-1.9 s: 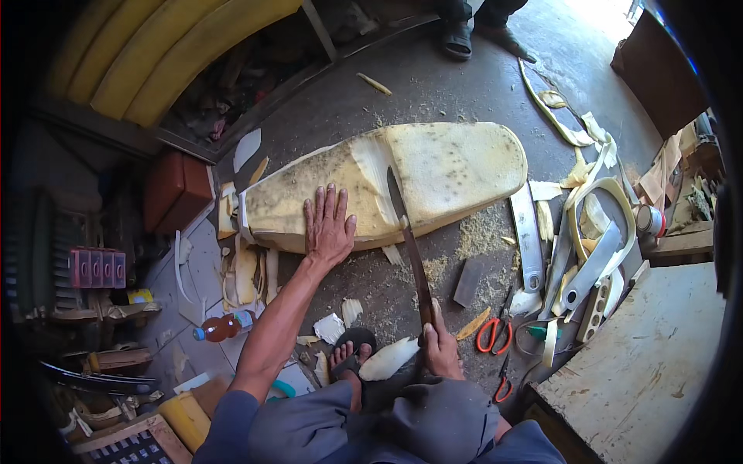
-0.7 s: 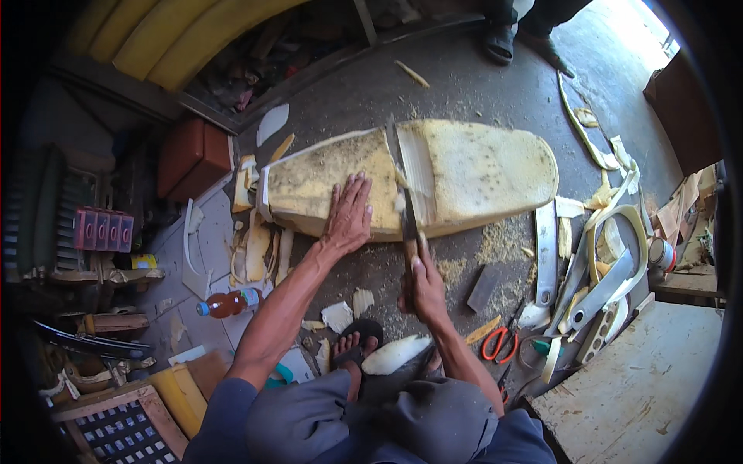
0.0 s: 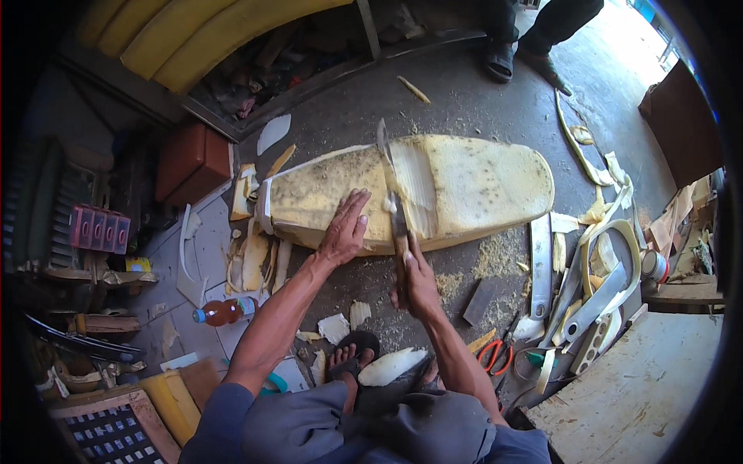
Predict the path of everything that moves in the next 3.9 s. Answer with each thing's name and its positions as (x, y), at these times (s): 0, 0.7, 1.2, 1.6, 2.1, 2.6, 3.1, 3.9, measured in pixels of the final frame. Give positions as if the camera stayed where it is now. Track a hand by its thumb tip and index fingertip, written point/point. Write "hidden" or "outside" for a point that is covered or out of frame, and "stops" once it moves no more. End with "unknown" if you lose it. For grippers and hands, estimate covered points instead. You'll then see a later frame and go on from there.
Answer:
yellow foam motorcycle seat: (406, 193) (415, 190) (422, 193) (427, 195) (372, 201) (374, 207) (374, 210) (399, 198)
long knife with wooden handle: (396, 211) (512, 327) (548, 342) stops
curved sheet-metal rasp: (564, 295) (564, 295) (564, 295) (564, 295) (564, 295) (572, 306) (561, 307) (426, 247)
left hand: (361, 220)/(366, 196) (370, 193)/(360, 171) (417, 161)/(407, 138) (419, 176)/(413, 148) (396, 165)/(400, 146) (364, 247)/(351, 218) (339, 244)/(323, 222) (367, 207)/(350, 180)
right hand: (408, 254)/(411, 234) (494, 329)/(517, 319) (505, 263)/(526, 244) (521, 161)/(535, 146) (409, 361)/(408, 344) (558, 327)/(569, 320) (535, 338)/(540, 328) (445, 315)/(434, 284)

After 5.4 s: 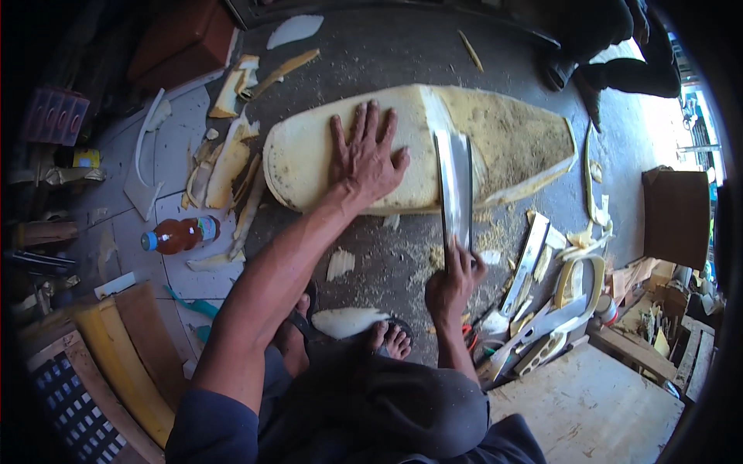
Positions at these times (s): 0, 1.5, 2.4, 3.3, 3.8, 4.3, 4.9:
yellow foam motorcycle seat: (420, 148) (418, 146) (425, 149) (434, 144) (443, 152) (430, 143) (449, 149)
curved sheet-metal rasp: (456, 197) (450, 146) (451, 160) (443, 209) (440, 145) (442, 193) (457, 151)
left hand: (404, 149)/(389, 108) (404, 155)/(390, 113) (405, 146)/(392, 105) (386, 150)/(375, 109) (388, 149)/(380, 111) (379, 148)/(369, 108) (395, 152)/(385, 113)
right hand: (449, 271)/(450, 237) (447, 222)/(450, 186) (446, 235)/(446, 198) (436, 281)/(439, 248) (441, 213)/(446, 178) (436, 267)/(440, 233) (446, 219)/(452, 186)

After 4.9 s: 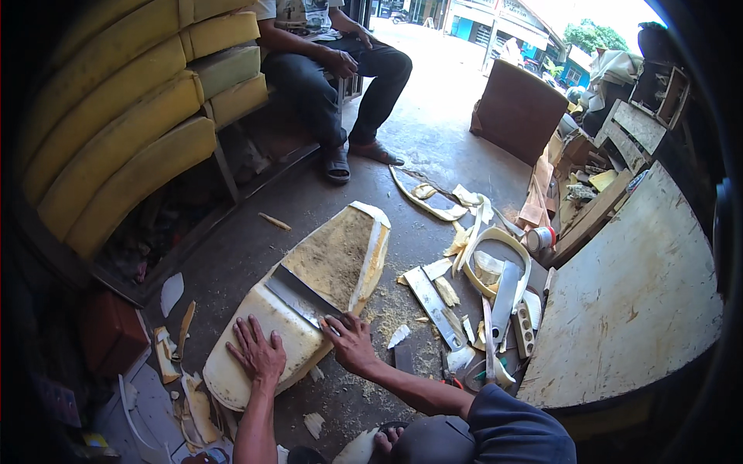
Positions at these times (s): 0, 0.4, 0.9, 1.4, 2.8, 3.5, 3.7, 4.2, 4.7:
yellow foam motorcycle seat: (302, 304) (287, 315) (285, 316) (287, 316) (319, 412) (314, 417) stops
curved sheet-metal rasp: (308, 299) (315, 312) (333, 318) (300, 275) (312, 302) (303, 301) (286, 383) (298, 315) (313, 294)
left hand: (274, 336)/(249, 318) (267, 337)/(241, 319) (271, 332)/(244, 314) (277, 339)/(250, 320) outside outside outside outside outside
right hand: (342, 344)/(322, 323) (352, 355)/(334, 336) (377, 362)/(353, 344) (342, 312)/(321, 293) (310, 315)/(308, 303) (303, 315)/(299, 304) (287, 398)/(279, 390) (297, 329)/(294, 319) (305, 299)/(307, 294)

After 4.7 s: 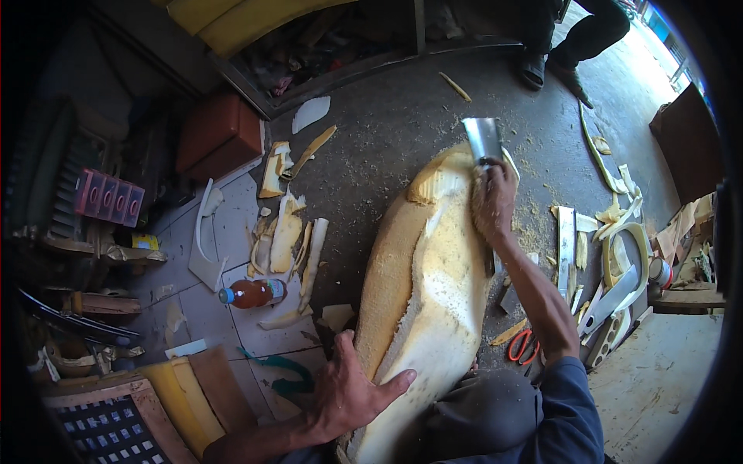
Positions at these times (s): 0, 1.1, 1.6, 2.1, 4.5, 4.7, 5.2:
curved sheet-metal rasp: (489, 172) (450, 189) (427, 232) (493, 178) (484, 185) (411, 275) (479, 182)
left hand: (410, 376)/(356, 334) (400, 374)/(350, 337) (402, 377)/(355, 341) (408, 375)/(360, 339) (388, 375)/(347, 345) (386, 373)/(344, 345) (393, 376)/(353, 343)
right hand: (479, 172)/(481, 168) (447, 204)/(450, 198) (426, 254)/(426, 248) (480, 179)/(484, 173) (464, 221)/(469, 211) (421, 282)/(425, 275) (470, 207)/(471, 190)

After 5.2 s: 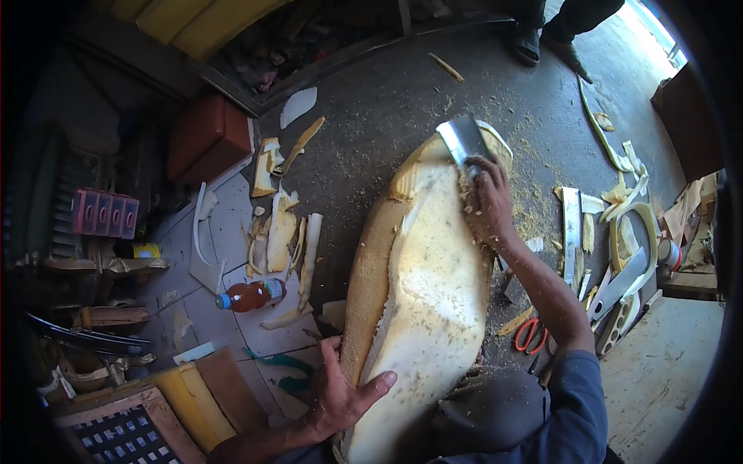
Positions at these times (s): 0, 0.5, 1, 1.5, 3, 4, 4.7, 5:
yellow foam motorcycle seat: (420, 296) (411, 293) (420, 292) (418, 291) (417, 288) (406, 237) (405, 238) (402, 241)
curved sheet-metal rasp: (476, 168) (433, 190) (414, 211) (401, 196) (437, 202) (484, 178) (434, 247) (427, 260)
left hand: (391, 376)/(350, 342) (393, 376)/(348, 344) (393, 377)/(348, 341) (392, 376)/(349, 342) (388, 379)/(346, 345) (339, 254)/(325, 233) stops
right hand: (467, 195)/(467, 177) (440, 212)/(443, 201) (423, 215)/(424, 203) (401, 205)/(405, 191) (445, 207)/(449, 195) (469, 188)/(472, 169) (430, 255)/(430, 239) (422, 268)/(420, 254)

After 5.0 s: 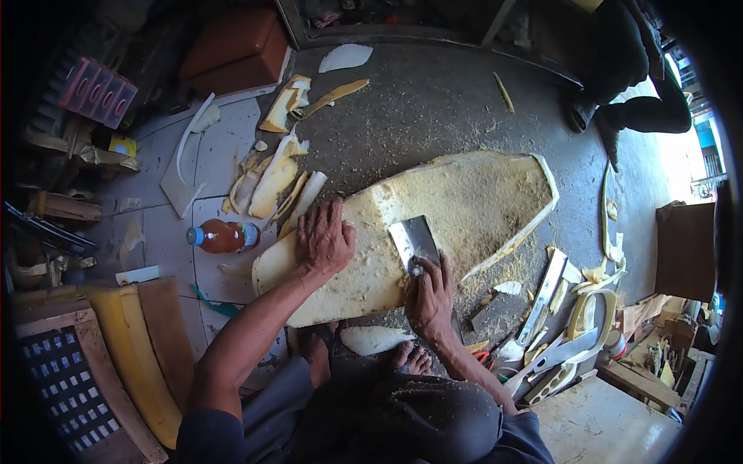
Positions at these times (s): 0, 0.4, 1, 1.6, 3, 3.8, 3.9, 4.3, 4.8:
curved sheet-metal rasp: (421, 264) (418, 264) (409, 208) (424, 197) (403, 205) (431, 178) (404, 208) (437, 181) (414, 206)
left hand: (341, 221)/(334, 195) (346, 228)/(338, 201) (351, 228)/(342, 202) (349, 222)/(342, 196) (353, 226)/(344, 198) (359, 219)/(348, 193) (352, 221)/(342, 196) (359, 219)/(348, 193) (354, 223)/(345, 196)
right hand: (414, 269)/(418, 256) (406, 267)/(411, 253) (406, 230)/(408, 219) (412, 213)/(413, 200) (402, 205)/(402, 195) (412, 186)/(414, 174) (403, 206)/(403, 195) (414, 183)/(414, 170) (409, 203)/(408, 193)

